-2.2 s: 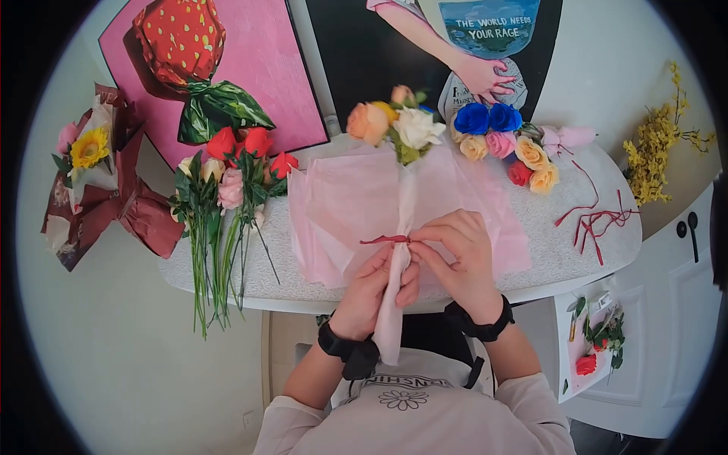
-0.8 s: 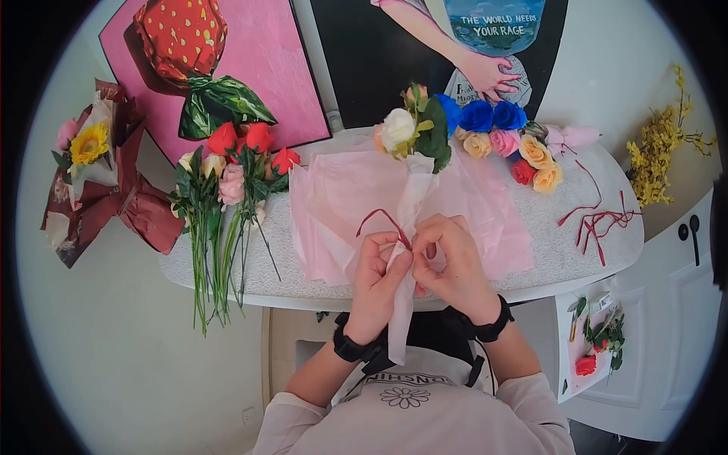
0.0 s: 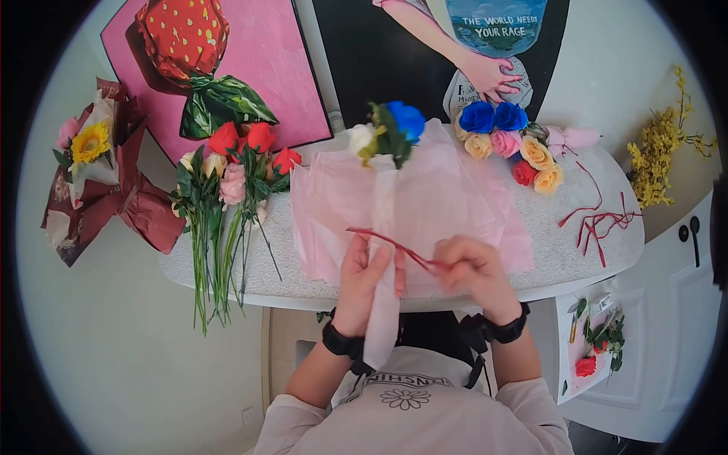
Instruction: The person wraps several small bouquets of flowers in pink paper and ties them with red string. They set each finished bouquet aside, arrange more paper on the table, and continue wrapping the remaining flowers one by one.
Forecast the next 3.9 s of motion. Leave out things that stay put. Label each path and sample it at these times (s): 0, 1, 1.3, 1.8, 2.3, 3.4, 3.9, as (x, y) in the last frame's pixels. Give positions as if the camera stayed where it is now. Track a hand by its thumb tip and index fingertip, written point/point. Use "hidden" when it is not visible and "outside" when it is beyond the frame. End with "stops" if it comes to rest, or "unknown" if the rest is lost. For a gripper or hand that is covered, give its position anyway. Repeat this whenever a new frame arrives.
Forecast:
mixed peach, white, yellow and blue flower bunch: (384, 163) (381, 164) (378, 161) (392, 169) (404, 163) (386, 164) (365, 180)
pale pink wrapping sheet: (383, 262) (393, 258) (402, 252) (399, 253) (408, 251) (417, 256) (430, 264)
red string: (407, 251) (564, 203) (595, 192) stops
left hand: (388, 247)/(388, 239) (399, 243)/(409, 222) (391, 237)/(400, 219) (399, 237)/(397, 213) (425, 265)/(402, 215) (398, 233)/(405, 219) (413, 249)/(410, 217)
right hand: (446, 265)/(449, 268) (583, 173)/(608, 152) (399, 272)/(404, 214) (408, 257)/(405, 229) (421, 232)/(427, 232) (434, 214)/(427, 216) (448, 208)/(443, 209)

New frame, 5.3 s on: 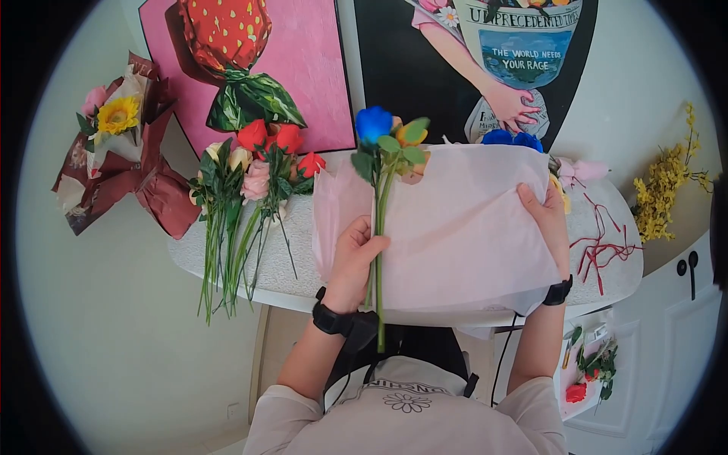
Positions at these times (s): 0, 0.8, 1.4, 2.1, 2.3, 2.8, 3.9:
mixed peach, white, yellow and blue flower bunch: (383, 182) (373, 179) (255, 171) (202, 179) (229, 167) (282, 168) (344, 178)
pale pink wrapping sheet: (461, 230) (445, 270) (426, 225) (418, 225) (435, 228) stops
left hand: (386, 239)/(390, 227) (373, 227)/(380, 216) (265, 237)/(268, 215) (209, 221)/(210, 202) (231, 201)/(217, 171) (273, 206)/(264, 180) (223, 197)/(222, 194)
right hand: (521, 185)/(518, 172) (463, 237)/(455, 216) (492, 188)/(495, 168) (481, 207)/(487, 160) (493, 202)/(506, 147) (505, 230)/(508, 185) (476, 308)/(466, 267)

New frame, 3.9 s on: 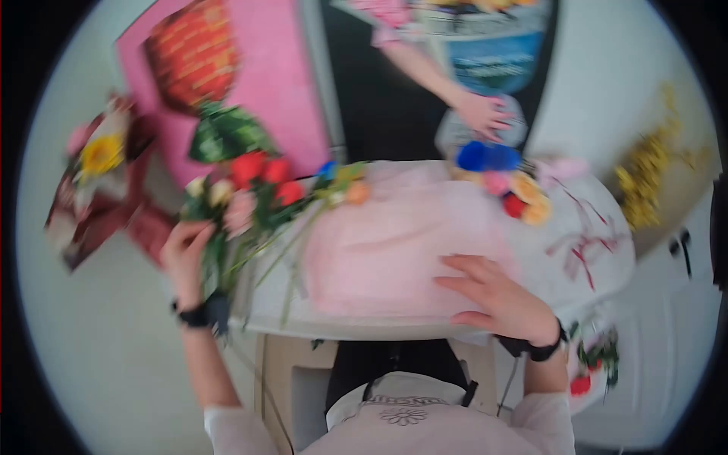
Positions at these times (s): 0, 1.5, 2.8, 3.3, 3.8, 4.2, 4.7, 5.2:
white, pink and blue rose bunch: (502, 172) (583, 96) (400, 202) (402, 211) (391, 205) (402, 198) (396, 203) (416, 192)
pink wrapping sheet: (563, 169) (569, 186) (397, 291) (401, 294) (386, 291) (389, 291) (384, 292) (382, 299)
red string: hidden (567, 167) (398, 268) (404, 269) (398, 265) (398, 260) (395, 265) (389, 268)
left hand: (206, 231)/(206, 229) (367, 333)/(373, 326) (405, 297)/(398, 286) (410, 301)/(404, 286) (389, 280)/(395, 272) (390, 282)/(397, 265) (392, 293)/(398, 270) (376, 295)/(406, 295)
right hand: (458, 320)/(442, 281) (579, 160)/(561, 163) (422, 285)/(422, 276) (419, 280)/(418, 272) (421, 290)/(424, 282) (437, 263)/(433, 259) (406, 286)/(404, 272) (406, 279)/(407, 270)

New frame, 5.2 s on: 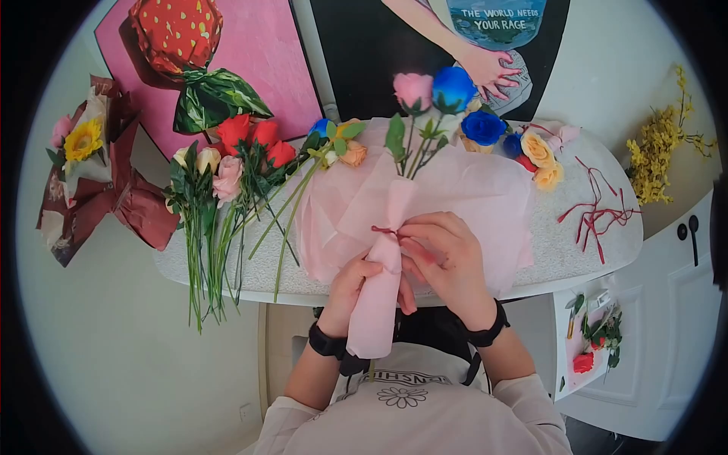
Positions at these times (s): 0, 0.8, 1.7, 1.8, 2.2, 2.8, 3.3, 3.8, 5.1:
white, pink and blue rose bunch: (419, 148) (429, 161) (444, 142) (446, 144) (431, 134) (436, 141) (386, 141) (429, 128) (399, 131)
pink wrapping sheet: (382, 267) (394, 273) (396, 271) (397, 271) (393, 271) (397, 267) (378, 257) (394, 260) (377, 253)
red string: (389, 232) (394, 243) (395, 243) (395, 241) (399, 244) (404, 243) (399, 250) (419, 236) (593, 167)
left hand: (375, 264)/(409, 263) (400, 259)/(413, 257) (392, 261)/(411, 262) (393, 261)/(413, 261) (385, 262)/(412, 259) (403, 260)/(406, 254) (381, 242)/(382, 239) (386, 247)/(407, 250) (368, 233)/(389, 233)
right hand: (409, 245)/(410, 235) (418, 254)/(424, 244) (427, 248)/(437, 238) (430, 246)/(441, 235) (440, 235)/(449, 221) (420, 271)/(429, 257) (474, 258)/(484, 243) (424, 239)/(410, 216) (595, 167)/(602, 168)

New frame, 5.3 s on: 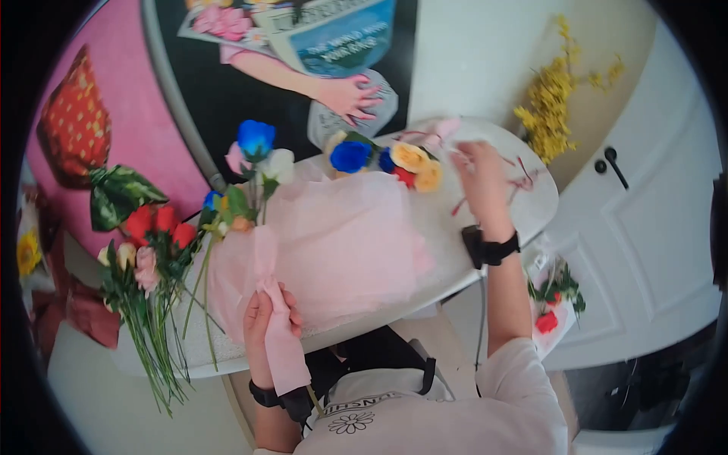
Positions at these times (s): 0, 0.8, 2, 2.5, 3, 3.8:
white, pink and blue rose bunch: (259, 190) (235, 186) (238, 220) (252, 204) (252, 197) (253, 197)
pink wrapping sheet: (276, 307) (304, 279) (305, 299) (310, 299) (310, 294) (327, 283)
red string: (473, 153) (468, 170) stops
left hand: (259, 292)/(280, 287) (320, 299)/(296, 271) (298, 284)/(293, 270) (297, 282)/(299, 265) (312, 293)/(288, 249) (296, 288)/(293, 256)
right hand: (456, 156)/(460, 148) (289, 263)/(294, 259) (302, 302)/(297, 272) (316, 272)/(312, 270) (319, 270)/(315, 270) (372, 230)/(366, 232)

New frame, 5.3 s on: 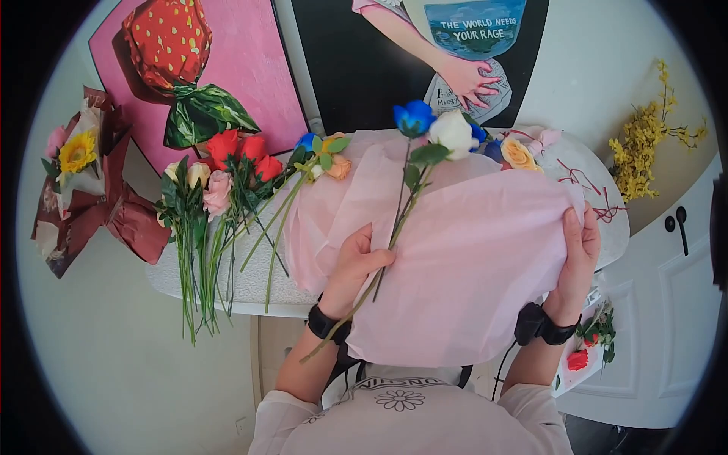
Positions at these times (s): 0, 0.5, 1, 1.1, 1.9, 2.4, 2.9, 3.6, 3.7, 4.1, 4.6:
mixed peach, white, yellow and blue flower bunch: (304, 176) (304, 176) (304, 176) (304, 176) (304, 176) (304, 176) (285, 157) (305, 170) stops
white, pink and blue rose bunch: (415, 182) (361, 175) (238, 162) (277, 144) (282, 153) (268, 170) (263, 159) (280, 156) stops
pink wrapping sheet: (466, 262) (500, 192) (419, 216) (422, 220) (424, 213) (415, 225) (427, 217) (421, 211) stops
wrapped yellow and red rose bouquet: (520, 155) (520, 155) (520, 155) (520, 155) (520, 155) (520, 155) (520, 155) (520, 155) (520, 155) (519, 160) (505, 116)
left hand: (392, 260)/(399, 228) (364, 257)/(368, 221) (245, 210)/(245, 193) (277, 207)/(277, 193) (272, 217)/(265, 206) (276, 222)/(259, 209) (258, 206)/(248, 200) (392, 301)/(401, 252) (397, 306)/(402, 255) (349, 318)/(350, 260) (286, 378)/(275, 321)
right hand: (571, 210)/(565, 206) (598, 200)/(591, 192) (514, 208)/(512, 192) (518, 212)/(516, 196) (511, 203)/(507, 187) (491, 212)/(486, 195) (489, 205)/(489, 187) (480, 183)/(482, 156) (501, 178)/(499, 154) (542, 155)/(533, 142) (535, 140)/(539, 128)

